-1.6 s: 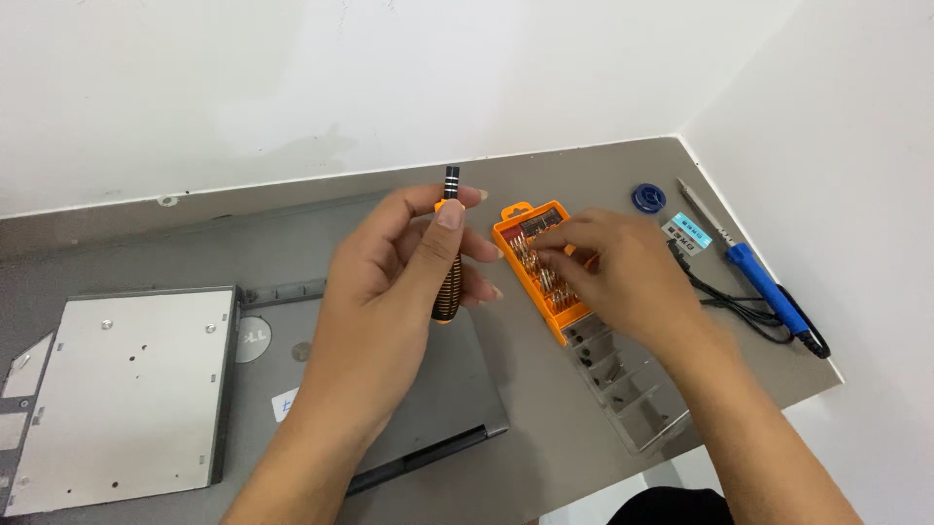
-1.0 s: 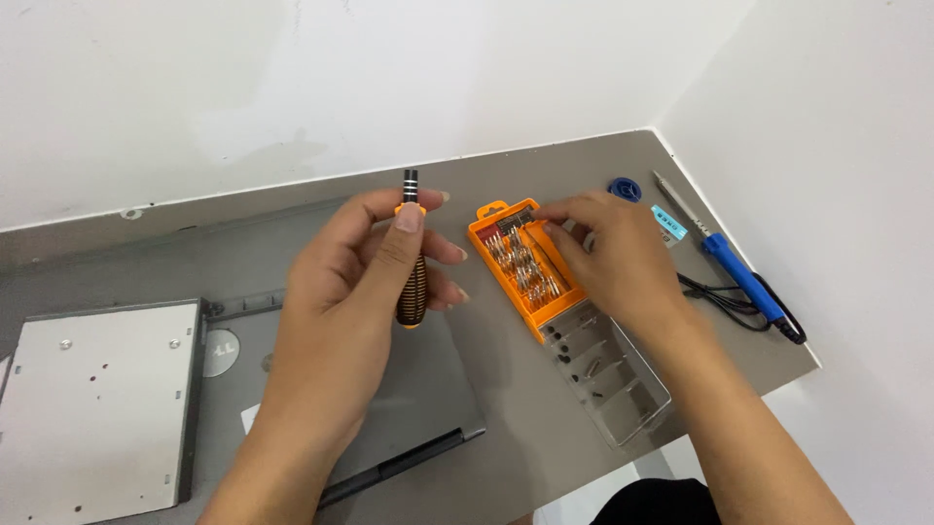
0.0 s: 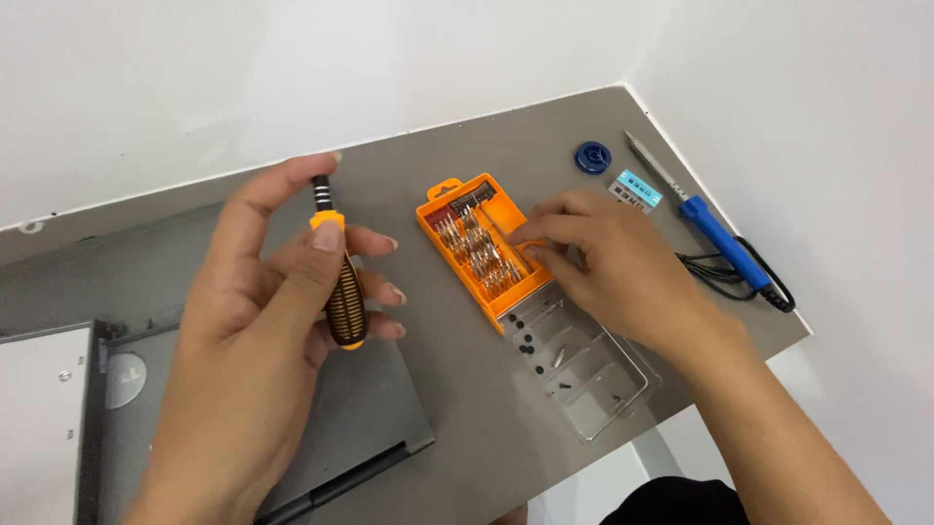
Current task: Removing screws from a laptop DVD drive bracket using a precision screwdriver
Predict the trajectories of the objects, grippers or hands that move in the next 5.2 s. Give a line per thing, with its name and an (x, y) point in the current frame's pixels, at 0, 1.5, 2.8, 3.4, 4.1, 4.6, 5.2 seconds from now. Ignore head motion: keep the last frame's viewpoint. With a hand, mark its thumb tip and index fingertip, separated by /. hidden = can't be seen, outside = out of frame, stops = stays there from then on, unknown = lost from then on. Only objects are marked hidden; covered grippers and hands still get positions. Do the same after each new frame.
orange and black precision screwdriver: (337, 274) (366, 282) (333, 265) (334, 264) (322, 272) stops
left hand: (332, 229)/(341, 165) (353, 221)/(343, 179) (316, 217)/(299, 185) (313, 217)/(300, 183) (295, 222)/(289, 187) stops
right hand: (543, 251)/(510, 251) (531, 264)/(501, 246) (580, 314)/(575, 305) (586, 336)/(591, 361) (569, 363)/(592, 338) (584, 345)/(608, 296) (601, 349)/(594, 348)

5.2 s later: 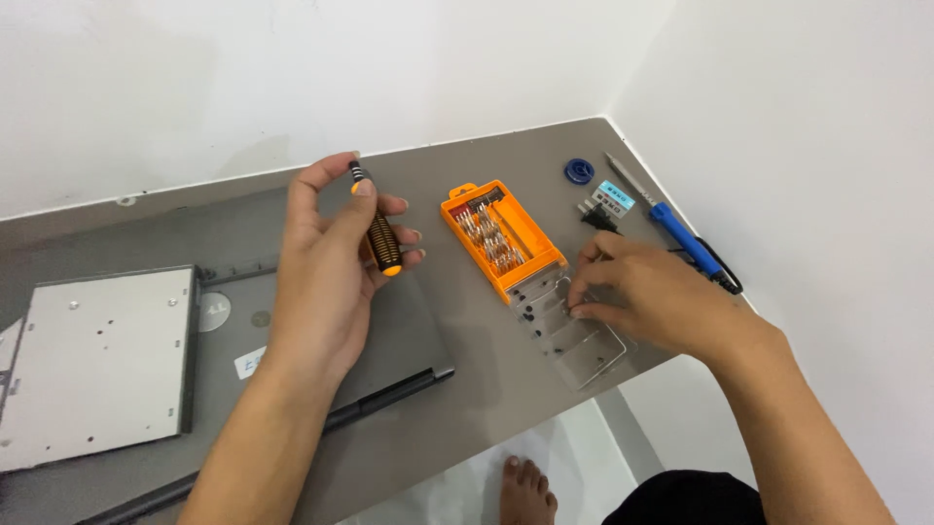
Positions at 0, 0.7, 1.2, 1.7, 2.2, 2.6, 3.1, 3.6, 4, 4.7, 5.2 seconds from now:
orange and black precision screwdriver: (378, 227) (92, 384) outside outside (50, 480) (67, 493) (41, 524) (52, 521) outside (236, 309) (213, 289)
small silver screwdriver bit: hidden (157, 344) outside (23, 451) (32, 443) (41, 446) (19, 457) (37, 447) outside (158, 239) (158, 199)
silver and grey laptop DVD drive: (96, 365) (96, 365) (96, 365) (96, 365) (96, 365) (96, 365) (96, 365) (96, 365) (96, 365) (192, 338) (164, 308)
left hand: (366, 186)/(358, 166) (173, 368)/(222, 334) outside/(73, 451) outside/(76, 432) outside/(121, 422) (20, 472)/(137, 442) outside/(118, 465) outside/(130, 468) outside (47, 433)/(45, 338) outside
right hand: (580, 315)/(575, 316) (257, 326)/(208, 325) (72, 451)/(22, 446) (105, 432)/(82, 383) (119, 421)/(82, 399) (94, 437)/(86, 421) (103, 434)/(105, 422) (102, 427)/(115, 424) (122, 420)/(128, 320) (215, 311)/(208, 301) (203, 299)/(193, 276)

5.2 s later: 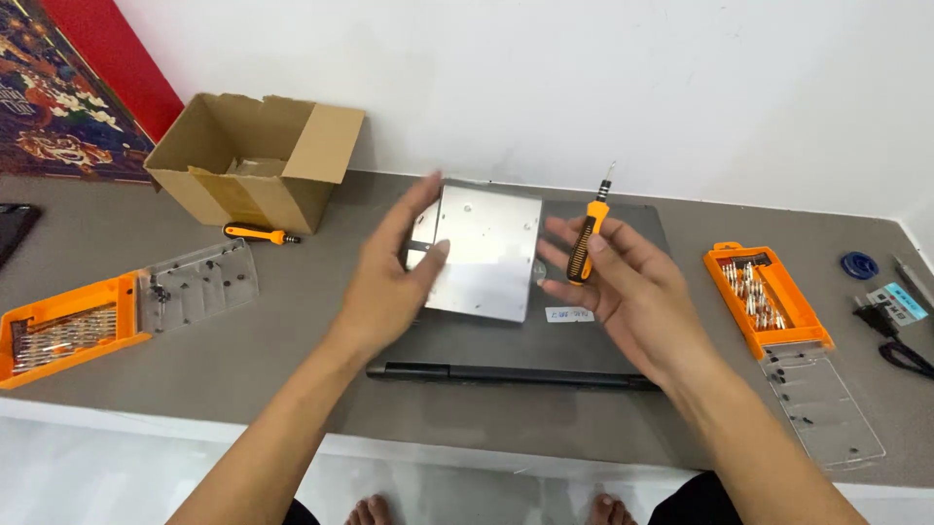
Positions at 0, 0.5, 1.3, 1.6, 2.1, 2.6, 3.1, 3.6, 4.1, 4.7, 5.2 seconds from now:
orange and black precision screwdriver: (588, 238) (620, 227) (597, 307) (602, 302) (606, 300) (606, 300) (601, 299) (595, 298) (596, 305) (576, 309) (579, 294)
small silver screwdriver bit: (610, 171) (650, 160) (525, 277) (525, 267) (528, 263) (528, 263) (526, 263) (526, 262) (530, 274) (524, 269) (519, 265)
silver and grey laptop DVD drive: (476, 252) (491, 243) (533, 206) (541, 206) (556, 218) (555, 218) (544, 209) (542, 210) (550, 213) (545, 219) (537, 215)
left hand: (445, 250)/(434, 177) (447, 232)/(437, 180) (477, 205)/(494, 168) (484, 212)/(493, 167) (508, 232)/(475, 282) (507, 232)/(534, 242) (510, 235)/(515, 176) (506, 231)/(515, 180) (519, 245)/(545, 209) (514, 239)/(531, 191) (500, 235)/(510, 186)
right hand: (594, 240)/(568, 227) (623, 226)/(602, 215) (570, 308)/(565, 284) (574, 302)/(569, 276) (573, 295)/(568, 273) (578, 296)/(568, 276) (573, 289)/(559, 290) (568, 294)/(558, 277) (562, 297)/(549, 303) (554, 298)/(541, 273) (570, 292)/(549, 259)

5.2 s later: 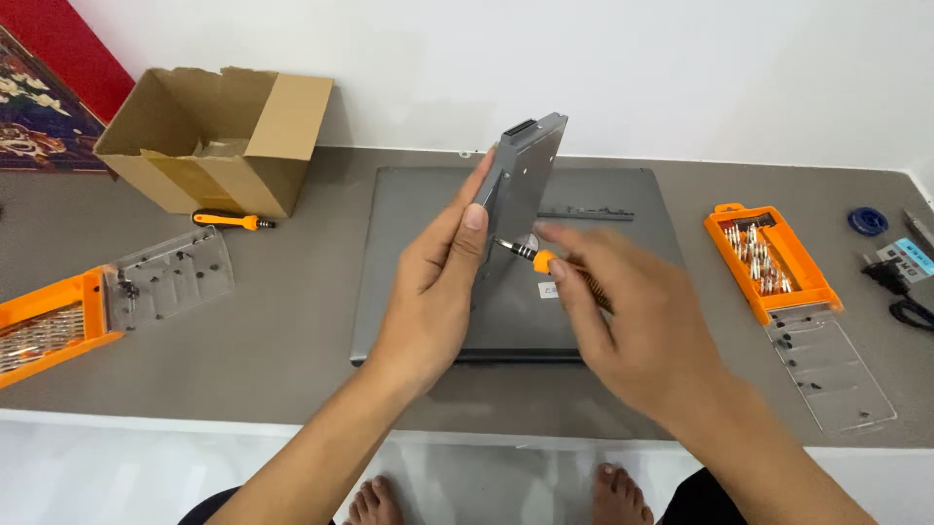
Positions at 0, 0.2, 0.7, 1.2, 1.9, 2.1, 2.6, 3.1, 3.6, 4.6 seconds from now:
right hand: (562, 271)/(538, 235) (559, 265)/(542, 241) (527, 285)/(550, 224) (543, 265)/(547, 244) (541, 268)/(545, 247) (567, 262)/(553, 254) (564, 266)/(560, 250) (549, 276)/(545, 249) (553, 273)/(543, 265) (541, 273)/(535, 250)

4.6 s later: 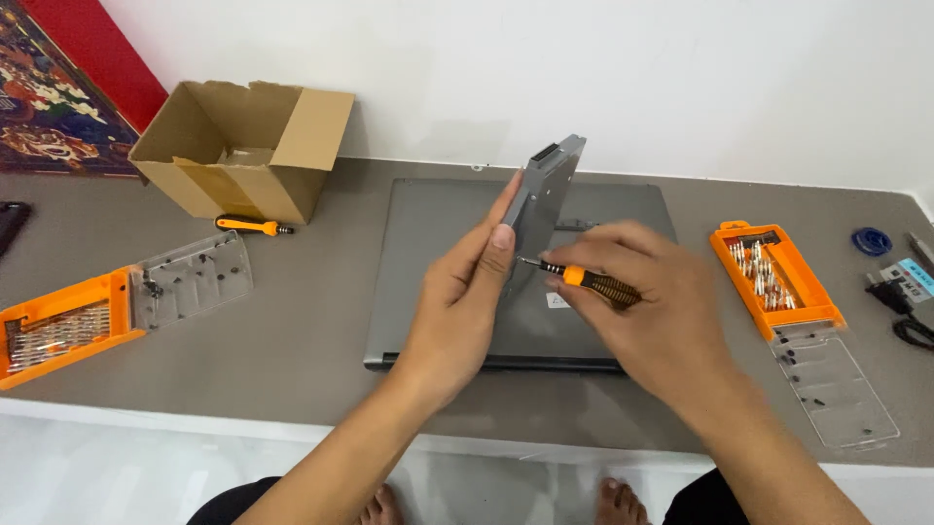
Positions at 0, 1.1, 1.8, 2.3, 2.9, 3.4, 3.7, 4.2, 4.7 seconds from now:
orange and black precision screwdriver: (593, 281) (590, 281) (586, 285) (564, 289) (642, 262) (654, 249) (593, 275) (572, 292) (582, 294)
small silver screwdriver bit: (530, 261) (552, 251) (542, 261) (515, 282) (601, 244) (615, 221) (531, 258) (498, 264) (502, 265)
silver and grey laptop DVD drive: (540, 204) (550, 210) (552, 208) (540, 207) (470, 208) (476, 209) (496, 208) (508, 195) (513, 181)
left hand: (507, 230)/(520, 178) (518, 233)/(526, 178) (520, 236)/(536, 185) (507, 227)/(513, 177) (401, 192)/(417, 163) (398, 197)/(417, 165) (415, 194)/(459, 181) (410, 188)/(480, 180) (406, 178)/(499, 184)
right hand: (552, 282)/(548, 260) (541, 273)/(547, 265) (541, 276)/(542, 265) (558, 270)/(546, 255) (628, 272)/(621, 250) (622, 256)/(631, 230) (559, 285)/(548, 260) (537, 292)/(523, 266) (545, 295)/(526, 270)

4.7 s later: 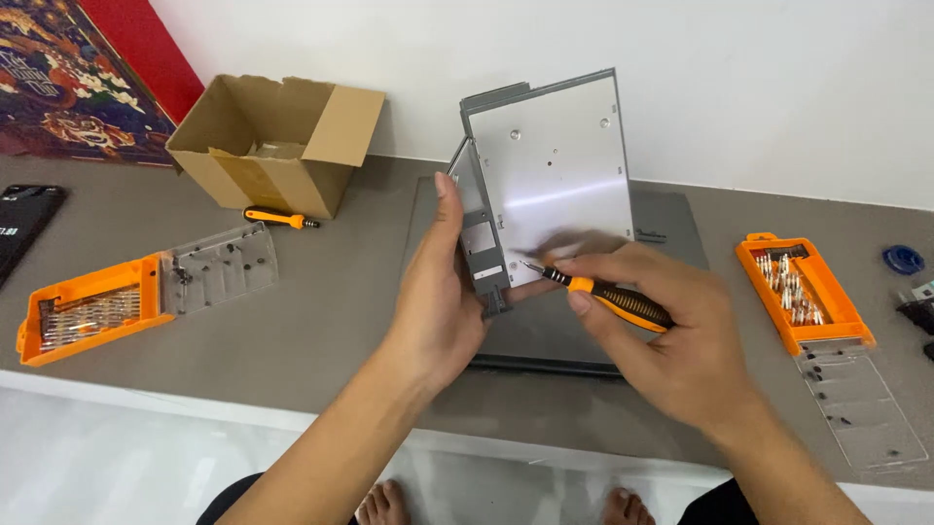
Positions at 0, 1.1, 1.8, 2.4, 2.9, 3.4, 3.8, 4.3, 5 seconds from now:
orange and black precision screwdriver: (613, 298) (607, 305) (609, 306) (663, 285) (739, 262) (745, 235) (750, 240) (730, 260) (725, 265)
small silver screwdriver bit: (533, 265) (528, 273) (531, 270) (582, 240) (667, 196) (751, 145) (767, 161) (741, 191) (742, 202)
silver and grey laptop DVD drive: (546, 182) (559, 179) (559, 177) (561, 194) (574, 212) (601, 243) (608, 248) (606, 273) (604, 279)
left hand: (442, 175)/(530, 185) (446, 177)/(520, 184) (455, 186)/(509, 207) (452, 175)/(540, 166) (452, 190)/(533, 179) (610, 351)/(621, 268) (599, 332)/(628, 284) (552, 339)/(618, 263) (494, 352)/(606, 259)
right hand: (575, 297)/(556, 271) (567, 302)/(558, 282) (566, 301)/(559, 279) (622, 273)/(619, 248) (708, 243)/(708, 217) (747, 218)/(713, 183) (719, 240)/(718, 208) (664, 271)/(707, 237) (636, 299)/(673, 238)

